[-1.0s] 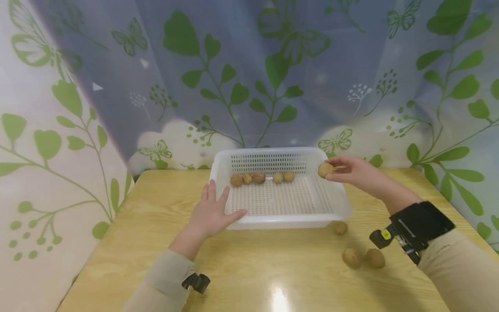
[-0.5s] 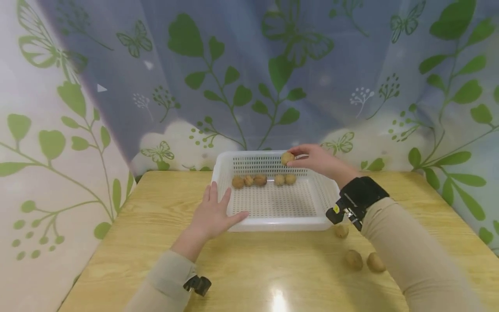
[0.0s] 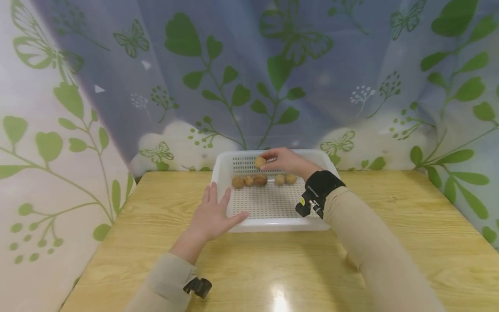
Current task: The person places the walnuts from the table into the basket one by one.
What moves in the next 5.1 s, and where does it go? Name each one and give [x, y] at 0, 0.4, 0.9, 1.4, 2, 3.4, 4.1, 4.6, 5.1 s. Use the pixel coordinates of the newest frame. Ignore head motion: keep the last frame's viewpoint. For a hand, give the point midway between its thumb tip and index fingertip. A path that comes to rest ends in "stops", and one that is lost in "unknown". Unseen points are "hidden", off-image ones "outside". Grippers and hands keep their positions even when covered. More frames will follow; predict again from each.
light brown walnut: [260, 162] [244, 182] [238, 193] stops
small light brown walnut: [342, 231] [342, 231] [342, 231] [342, 231] [342, 231] [347, 230] [343, 181] [293, 157] [270, 157]
right hand: [260, 162] [245, 180] [240, 192] [258, 170] [343, 190] [343, 224] [339, 178] [291, 158] [269, 158]

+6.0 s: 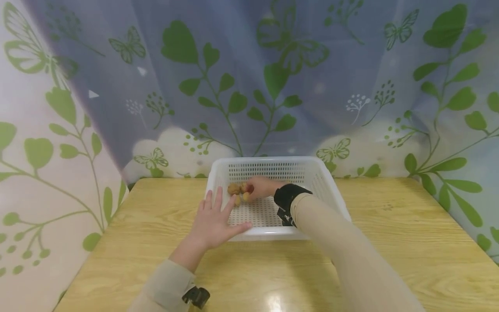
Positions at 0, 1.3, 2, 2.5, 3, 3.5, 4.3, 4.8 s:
large brown walnut: [377, 272] [377, 272] [376, 271] [376, 271] [379, 240] [334, 193] [284, 171] [264, 180]
right hand: [248, 195] [355, 214] [367, 260] [369, 262] [369, 233] [327, 192] [282, 170] [264, 180]

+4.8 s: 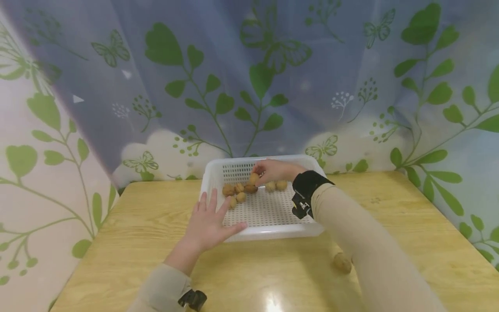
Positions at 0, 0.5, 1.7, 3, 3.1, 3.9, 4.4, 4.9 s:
large brown walnut: [254, 179] [251, 199] stops
large light brown walnut: [342, 263] [342, 263] [342, 263] [346, 250] [348, 242] [300, 185] [272, 163] [262, 181]
right hand: [255, 179] [252, 197] [319, 200] [339, 244] [342, 237] [298, 184] [271, 164] [262, 179]

